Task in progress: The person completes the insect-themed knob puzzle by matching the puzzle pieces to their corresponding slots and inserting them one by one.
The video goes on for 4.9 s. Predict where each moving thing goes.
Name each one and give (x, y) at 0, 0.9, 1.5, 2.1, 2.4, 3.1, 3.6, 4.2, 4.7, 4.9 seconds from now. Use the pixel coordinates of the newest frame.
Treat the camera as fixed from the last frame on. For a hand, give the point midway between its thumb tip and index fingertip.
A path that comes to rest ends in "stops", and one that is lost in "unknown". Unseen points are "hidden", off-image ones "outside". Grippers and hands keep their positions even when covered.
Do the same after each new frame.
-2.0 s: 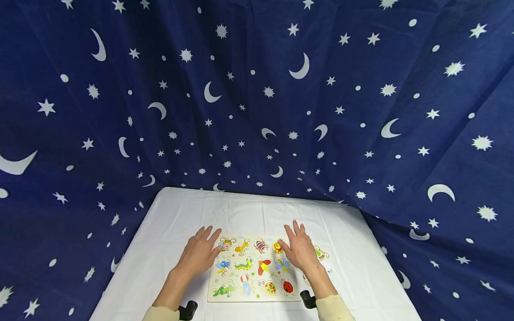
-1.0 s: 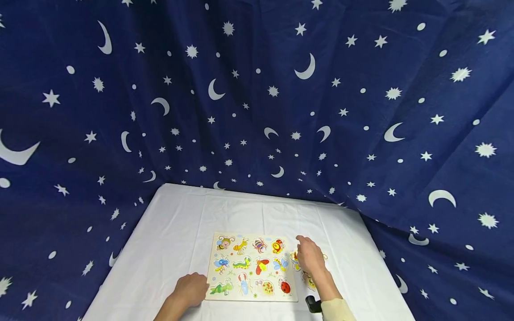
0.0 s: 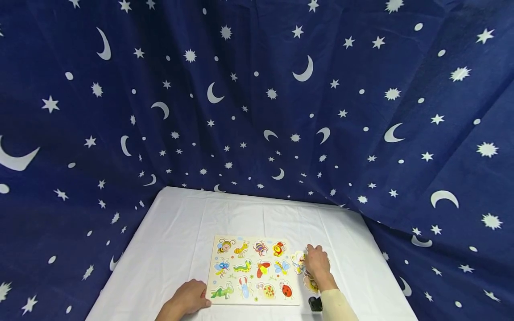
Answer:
green grasshopper puzzle piece: hidden (310, 252) (311, 256) (310, 257) (300, 243) (259, 252) (225, 287) (219, 292) stops
right hand: (315, 254) (322, 258) (326, 261) (322, 261) (310, 247) (265, 254) (238, 288) (227, 300) (225, 294) (225, 295)

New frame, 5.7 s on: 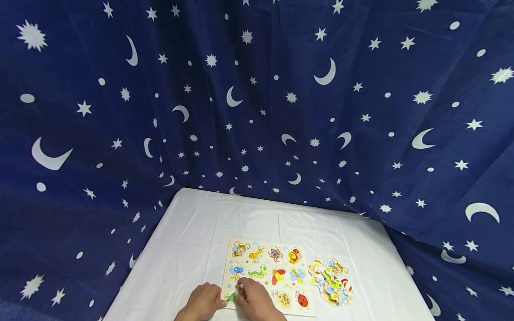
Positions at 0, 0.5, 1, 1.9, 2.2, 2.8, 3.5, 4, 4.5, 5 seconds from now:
yellow and red snail puzzle piece: (316, 267) (316, 267) (316, 267) (311, 272) (312, 260) (294, 262) (293, 257) stops
right hand: (243, 295) (310, 268) (333, 276) (325, 275) (322, 267) (302, 268) (303, 260) (300, 260) stops

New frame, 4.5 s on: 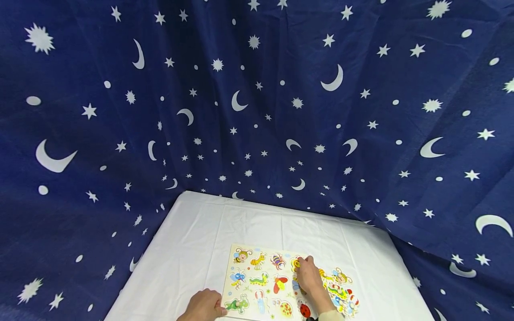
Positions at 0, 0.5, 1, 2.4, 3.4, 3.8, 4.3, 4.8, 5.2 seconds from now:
orange ant puzzle piece: (324, 276) (324, 276) hidden (313, 261) (270, 259) (258, 261) stops
right hand: (305, 267) (304, 264) (312, 264) (322, 265) (279, 262) (269, 261) (263, 262) stops

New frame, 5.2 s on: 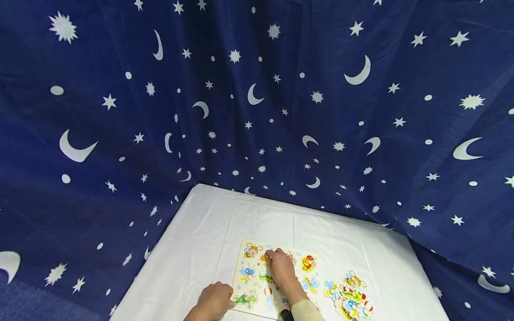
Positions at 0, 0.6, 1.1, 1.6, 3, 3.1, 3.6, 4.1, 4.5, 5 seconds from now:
light blue dragonfly puzzle piece: (332, 289) (332, 289) hidden hidden (309, 264) (306, 263) (296, 264) (296, 266) (308, 284) (309, 284)
right hand: (273, 260) (298, 261) (326, 276) (341, 291) (321, 269) (316, 268) (307, 271) (308, 275) (319, 286) (323, 292)

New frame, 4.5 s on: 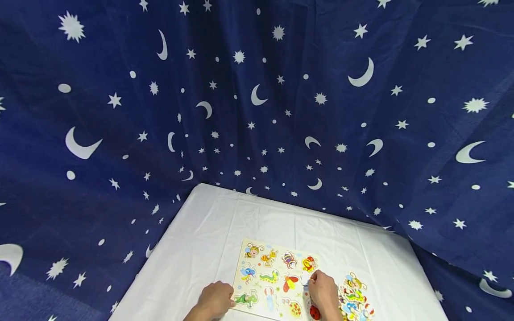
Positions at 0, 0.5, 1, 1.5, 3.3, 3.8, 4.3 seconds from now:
blue mosquito puzzle piece: (351, 308) (351, 308) (351, 308) (351, 308) hidden hidden (343, 300)

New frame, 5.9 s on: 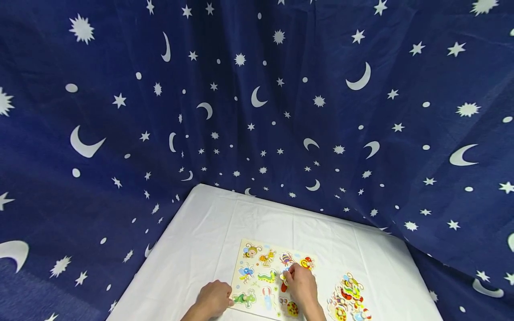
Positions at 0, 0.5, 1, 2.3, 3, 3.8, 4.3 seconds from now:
blue mosquito puzzle piece: (286, 272) (261, 272) (246, 274) stops
right hand: (292, 278) (268, 275) (252, 279) (265, 282) (297, 289) unknown

